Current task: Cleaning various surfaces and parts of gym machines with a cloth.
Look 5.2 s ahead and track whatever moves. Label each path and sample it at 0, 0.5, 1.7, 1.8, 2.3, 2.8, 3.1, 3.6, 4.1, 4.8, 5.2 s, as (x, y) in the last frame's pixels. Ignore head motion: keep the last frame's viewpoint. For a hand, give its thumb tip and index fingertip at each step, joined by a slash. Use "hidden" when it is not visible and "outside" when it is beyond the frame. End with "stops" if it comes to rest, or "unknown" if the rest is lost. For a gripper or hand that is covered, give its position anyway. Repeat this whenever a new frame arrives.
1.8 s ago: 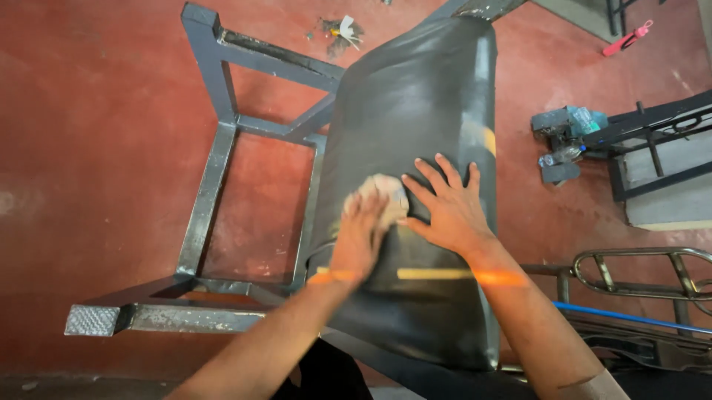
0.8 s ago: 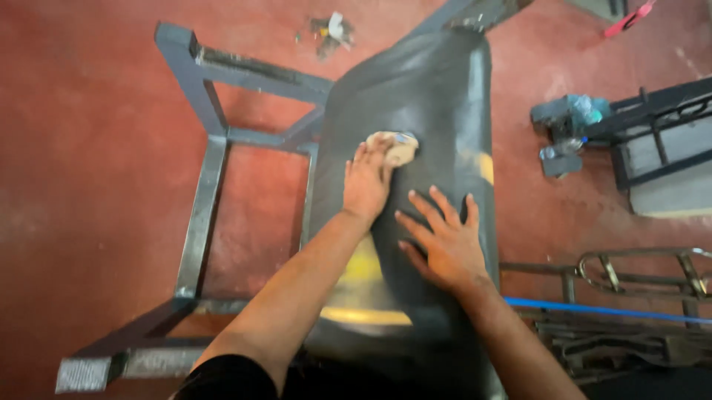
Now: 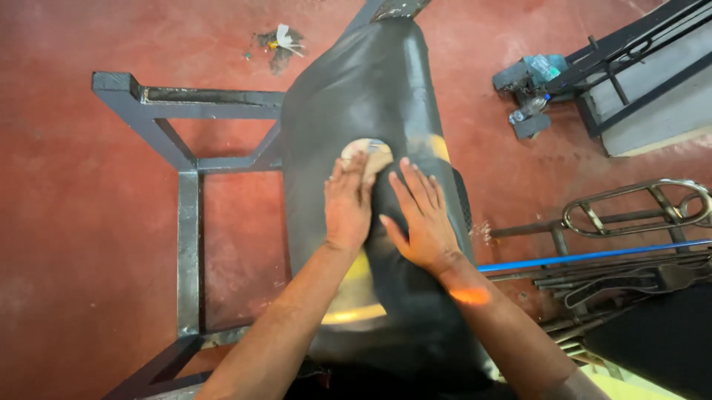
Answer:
beige and black cleaning cloth: (366, 158) (385, 174) (396, 186) (415, 184) (489, 173) (482, 181) (487, 186) (475, 202) (487, 205) (480, 170) (483, 166)
left hand: (371, 179)/(362, 154) (408, 195)/(399, 162) (442, 249)/(406, 171) (454, 252)/(420, 172) (485, 211)/(486, 153) (483, 228)/(465, 173) (480, 228)/(451, 186) (479, 243)/(449, 199) (476, 238)/(441, 192) (484, 236)/(435, 189) (494, 239)/(463, 180)
right hand: (385, 220)/(395, 174) (404, 203)/(406, 170) (409, 185)/(396, 174) (429, 187)/(420, 172) (495, 187)/(499, 151) (494, 196)/(486, 165) (489, 199)/(483, 169) (470, 233)/(466, 196) (475, 231)/(474, 202) (465, 186)/(464, 162) (471, 182)/(470, 160)

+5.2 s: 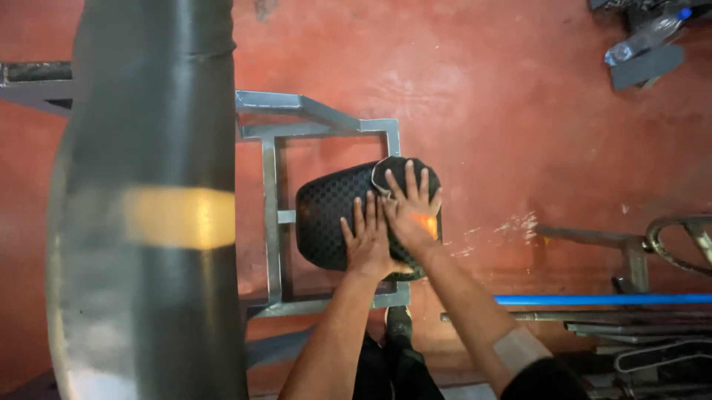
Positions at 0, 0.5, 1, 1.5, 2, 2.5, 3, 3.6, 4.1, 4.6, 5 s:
beige and black cleaning cloth: (405, 181) (400, 174) (399, 161) (338, 173) (413, 231) (387, 192) (400, 165) (381, 207) (369, 217) (341, 188) (360, 248)
left hand: (407, 272)/(378, 198) (400, 261)/(371, 193) (400, 263)/(367, 197) (398, 262)/(370, 212) (399, 268)/(364, 200) (395, 270)/(365, 203) (394, 268)/(360, 199) (390, 247)/(352, 218) (408, 251)/(392, 211) (376, 203)/(357, 172) (395, 262)/(376, 239)
right hand: (385, 201)/(389, 173) (385, 194)/(390, 166) (382, 172)/(396, 145) (328, 194)/(322, 171) (400, 249)/(406, 222) (383, 219)/(377, 188) (385, 182)/(391, 157) (375, 230)/(372, 212) (408, 205)/(423, 179) (411, 207)/(419, 185) (409, 209)/(420, 184)

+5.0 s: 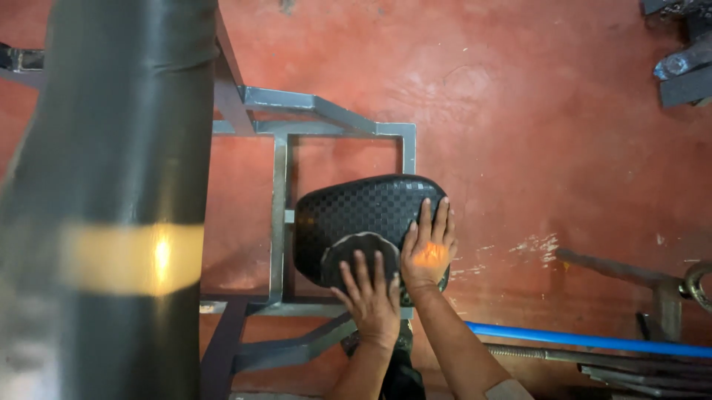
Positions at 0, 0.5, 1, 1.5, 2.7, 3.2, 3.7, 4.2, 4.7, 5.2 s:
beige and black cleaning cloth: (359, 261) (316, 199) (374, 237) (345, 204) (391, 262) (439, 210) (425, 243) (421, 175) (425, 219) (375, 177)
left hand: (395, 278)/(378, 253) (342, 206)/(322, 184) (397, 264)/(396, 231) (375, 220)/(365, 193) (358, 225)/(321, 212) (385, 235)/(320, 209) (376, 221)/(321, 202) (387, 223)/(326, 200) (396, 241)/(324, 204) (397, 240)/(324, 204)
right hand: (414, 225)/(428, 200) (416, 225)/(432, 201) (416, 225)/(430, 202) (420, 229)/(435, 206) (359, 293)/(357, 259) (417, 206)/(430, 180) (391, 265)/(391, 235) (383, 164)/(388, 154) (394, 237)/(395, 207) (341, 192)/(340, 172)

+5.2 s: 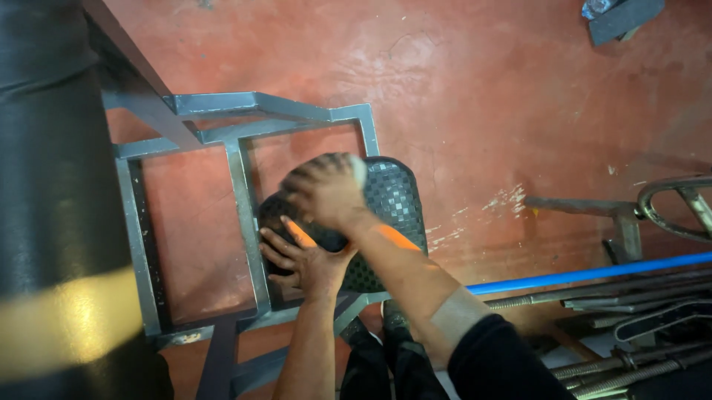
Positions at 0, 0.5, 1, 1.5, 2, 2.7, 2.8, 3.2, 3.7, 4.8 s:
beige and black cleaning cloth: (328, 180) (406, 217) (386, 235) (378, 226) (384, 276) (497, 326) (522, 334) (622, 347) outside outside
left hand: (363, 242)/(280, 218) (363, 242)/(284, 221) (354, 254)/(325, 223) (359, 262)/(329, 227) (356, 259)/(326, 225) (462, 360)/(475, 306) (485, 359)/(505, 315) (565, 358)/(611, 324) (690, 343)/outside outside
right hand: (295, 203)/(291, 181) (380, 235)/(388, 204) (369, 253)/(374, 224) (352, 241)/(358, 209) (363, 310)/(355, 281) (469, 349)/(478, 321) (491, 357)/(504, 328) (577, 369)/(601, 342) (704, 328)/outside outside

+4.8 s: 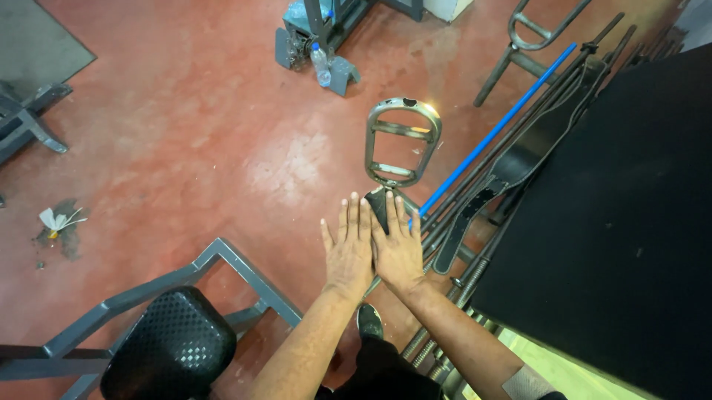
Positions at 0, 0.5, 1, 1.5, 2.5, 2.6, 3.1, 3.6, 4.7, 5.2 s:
beige and black cleaning cloth: (380, 209) (377, 205) (400, 167) (416, 84) (420, 86) (431, 89) (424, 85) (428, 90) (427, 92) (431, 104)
left hand: (369, 242)/(362, 201) (376, 241)/(368, 195) (390, 204)/(390, 158) (397, 119)/(401, 74) (400, 116)/(416, 85) (400, 116)/(416, 86) (397, 112)/(413, 91) (396, 110)/(411, 97) (395, 118)/(412, 106) (396, 119)/(408, 112)
right hand: (374, 238)/(370, 206) (381, 231)/(384, 196) (398, 198)/(401, 163) (404, 111)/(414, 76) (419, 94)/(428, 80) (434, 96)/(442, 86) (427, 93)/(432, 81) (439, 95)/(447, 89) (433, 96)/(439, 88) (437, 110)/(440, 104)

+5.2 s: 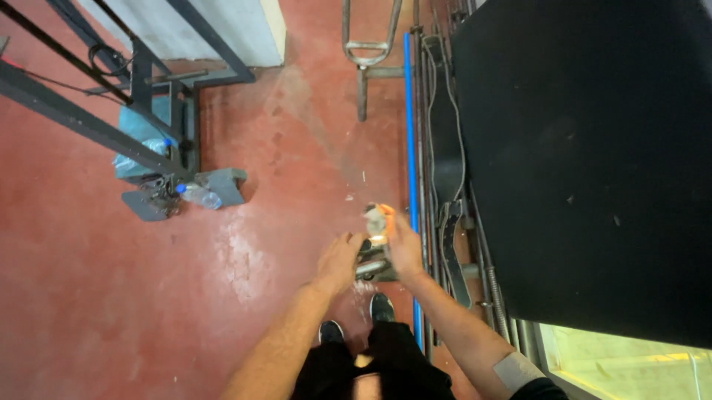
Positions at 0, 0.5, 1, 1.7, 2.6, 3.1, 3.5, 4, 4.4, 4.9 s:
beige and black cleaning cloth: (376, 220) (412, 213) (409, 214) (350, 222) (394, 234) (404, 236) (381, 238) (384, 235) (408, 231) (394, 231)
left hand: (358, 258)/(361, 242) (386, 246)/(393, 230) (388, 243)/(391, 228) (383, 242)/(381, 228) (395, 246)/(391, 214) (398, 253)/(398, 219) (383, 254)/(376, 224) (385, 253)/(383, 221) (401, 248)/(400, 216) (394, 241)/(387, 233)
right hand: (387, 224)/(382, 211) (426, 217)/(424, 205) (422, 215)/(420, 208) (369, 237)/(366, 208) (413, 219)/(418, 193) (412, 215)/(406, 216) (411, 211)/(405, 212) (413, 211)/(405, 209) (413, 215)/(408, 206) (410, 210)/(404, 204)

